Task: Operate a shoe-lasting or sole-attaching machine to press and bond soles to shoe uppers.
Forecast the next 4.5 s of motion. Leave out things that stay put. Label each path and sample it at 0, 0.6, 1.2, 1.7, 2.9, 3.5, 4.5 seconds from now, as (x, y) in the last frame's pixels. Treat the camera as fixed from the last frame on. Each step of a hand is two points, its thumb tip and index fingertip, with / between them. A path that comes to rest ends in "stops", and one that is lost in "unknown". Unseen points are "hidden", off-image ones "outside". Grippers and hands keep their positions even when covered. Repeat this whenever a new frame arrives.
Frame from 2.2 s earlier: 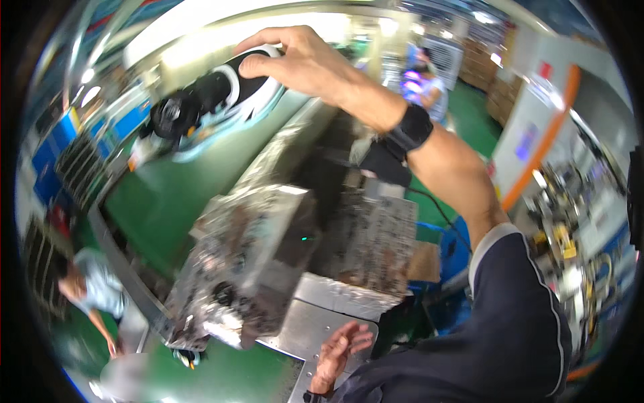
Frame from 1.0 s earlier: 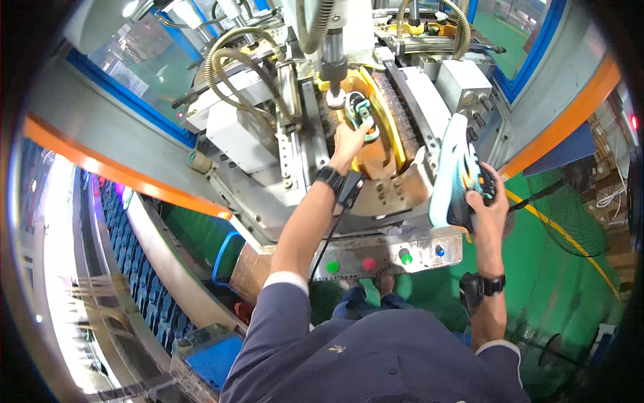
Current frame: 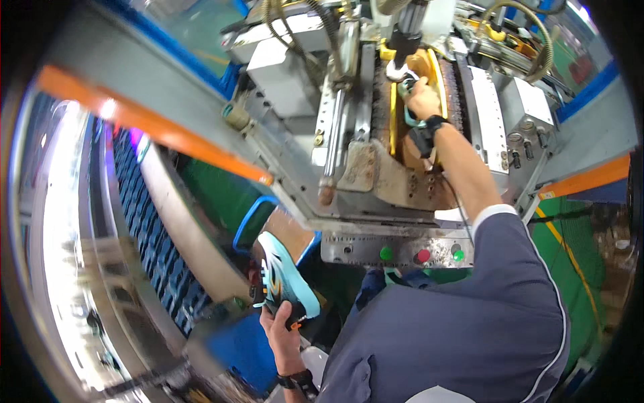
black and turquoise sneaker: (284, 282) (333, 346) (339, 402) outside hidden hidden hidden
black and turquoise sneaker: hidden hidden outside outside (215, 348) (553, 218) (412, 94)
black and turquoise sneaker: hidden hidden hidden hidden hidden (461, 109) (300, 245)
left hand: (285, 302)/(279, 286) (338, 354)/(336, 347) (337, 401)/(338, 401) outside (236, 402)/(208, 378) (457, 147)/(435, 139) (300, 286)/(292, 262)
right hand: (411, 92)/(424, 83) (364, 227)/(362, 225) (173, 375)/(168, 377) outside outside/(207, 392) (511, 195)/(523, 171) (410, 93)/(421, 84)

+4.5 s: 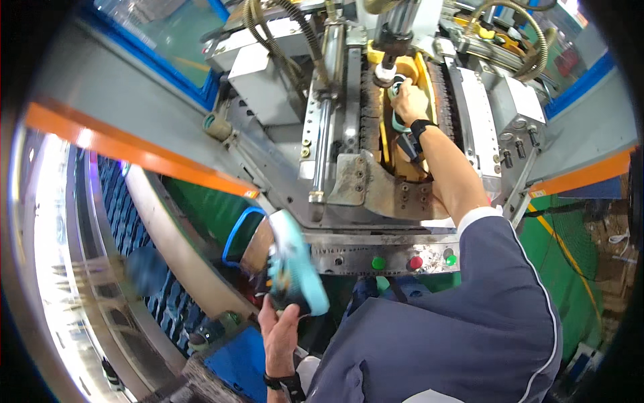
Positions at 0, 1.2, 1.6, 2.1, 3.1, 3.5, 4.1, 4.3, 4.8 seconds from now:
black and turquoise sneaker: (292, 267) outside outside outside stops
black and turquoise sneaker: hidden outside outside outside (484, 240) (555, 212) (490, 114) (421, 104) (401, 107)
black and turquoise sneaker: hidden hidden hidden hidden (557, 132) (476, 105) (438, 128) (411, 194) (290, 339)
left hand: (295, 305)/(285, 281) (331, 401)/(334, 397) outside outside (472, 258)/(450, 210) (473, 114)/(455, 109) (417, 137)/(416, 135) (369, 234)/(362, 213) (302, 346)/(295, 335)
right hand: (397, 97)/(408, 87) (197, 314)/(189, 310) outside unknown

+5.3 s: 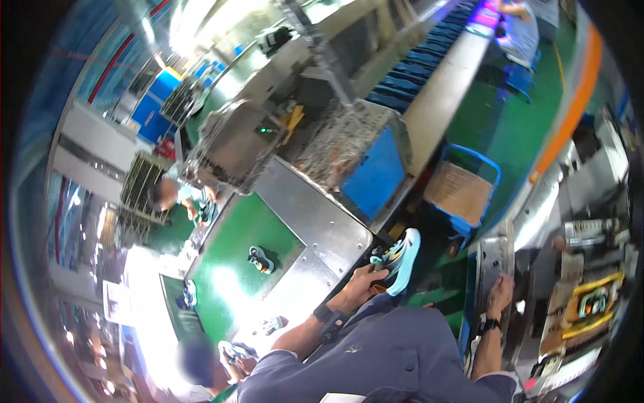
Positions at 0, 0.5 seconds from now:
black and turquoise sneaker: (397, 262) (285, 234)
left hand: (385, 271)/(389, 267) (299, 243)/(301, 242)
right hand: (500, 280)/(502, 275) (394, 95)/(387, 88)

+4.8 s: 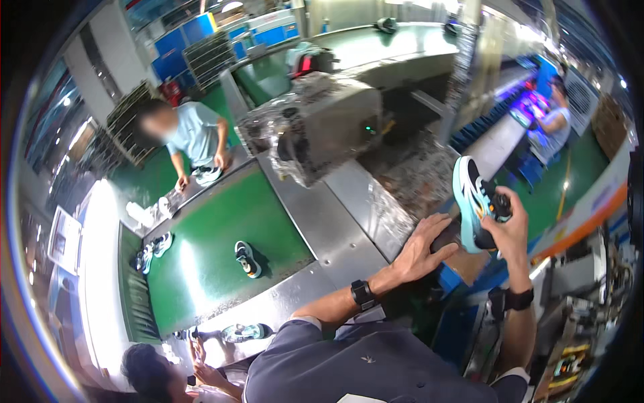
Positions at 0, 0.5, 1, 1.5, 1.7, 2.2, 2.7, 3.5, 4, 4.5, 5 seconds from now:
black and turquoise sneaker: (477, 204) (419, 159) (415, 156) (423, 164) (426, 162) (426, 163) (428, 162) (426, 162) (430, 161) (528, 312) outside
left hand: (453, 250)/(448, 220) (408, 218)/(409, 196) (403, 218)/(404, 197) (414, 222)/(413, 199) (426, 230)/(418, 199) (430, 226)/(422, 201) (429, 229)/(422, 202) (428, 229)/(421, 200) (425, 227)/(419, 201) (520, 311)/(526, 303) (549, 373)/(545, 365)
right hand: (486, 220)/(498, 191) (422, 166)/(432, 146) (418, 165)/(428, 149) (428, 164)/(438, 145) (432, 164)/(439, 146) (435, 165)/(441, 147) (437, 165)/(443, 150) (434, 163)/(442, 148) (439, 171)/(449, 152) (509, 334)/(530, 324) outside

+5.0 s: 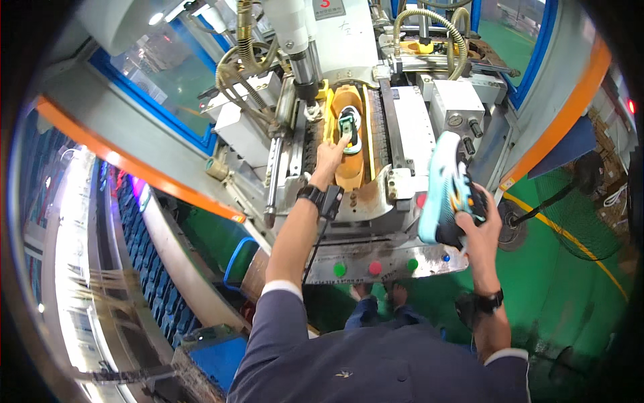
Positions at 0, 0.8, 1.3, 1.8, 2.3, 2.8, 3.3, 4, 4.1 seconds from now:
black and turquoise sneaker: (453, 191) (352, 129) (342, 131) (342, 131) hidden hidden hidden hidden hidden
black and turquoise sneaker: (349, 129) (280, 198) (239, 318) (284, 387) outside outside hidden hidden hidden
black and turquoise sneaker: outside outside outside outside outside outside outside (318, 260) (341, 248)
left hand: (348, 137)/(341, 147) (290, 238)/(294, 224) (263, 337)/(262, 332) (301, 383)/(304, 378) outside outside outside (305, 278)/(300, 249) (328, 263)/(318, 234)
right hand: (460, 215)/(472, 186) (351, 122)/(363, 116) (319, 222)/(318, 219) (321, 250)/(321, 248) (142, 385)/(138, 388) outside unknown

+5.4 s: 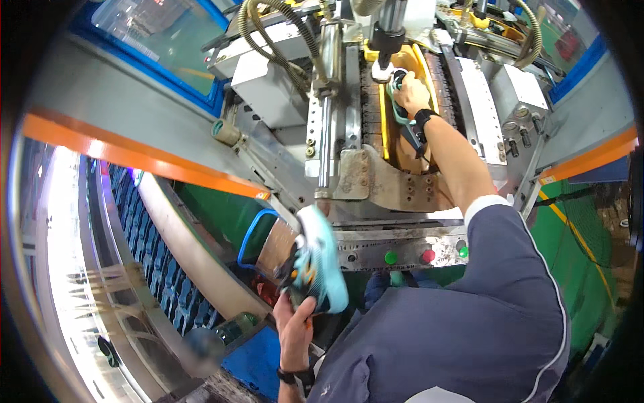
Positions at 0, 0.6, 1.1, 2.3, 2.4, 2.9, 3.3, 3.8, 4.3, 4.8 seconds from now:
black and turquoise sneaker: (314, 262) (306, 372) outside outside outside hidden hidden hidden hidden hidden
black and turquoise sneaker: hidden hidden hidden hidden hidden hidden hidden (424, 95) (415, 122) (301, 302)
black and turquoise sneaker: (401, 96) (397, 123) (397, 123) hidden hidden hidden hidden hidden hidden hidden
black and turquoise sneaker: hidden hidden outside outside outside outside (317, 316) (527, 184) (482, 100) (408, 89)
left hand: (309, 299)/(300, 278) (328, 355)/(321, 343) (337, 393)/(337, 388) (319, 390)/(319, 386) (315, 390)/(318, 386) outside (307, 330)/(317, 303) (442, 110)/(419, 105) (412, 124)/(413, 122) (301, 334)/(295, 320)
right hand: (400, 89)/(409, 80) (367, 233)/(365, 231) (285, 255)/(280, 250) outside outside outside (368, 362)/(356, 304) (539, 208)/(549, 187) (497, 96)/(504, 88) (396, 88)/(409, 73)

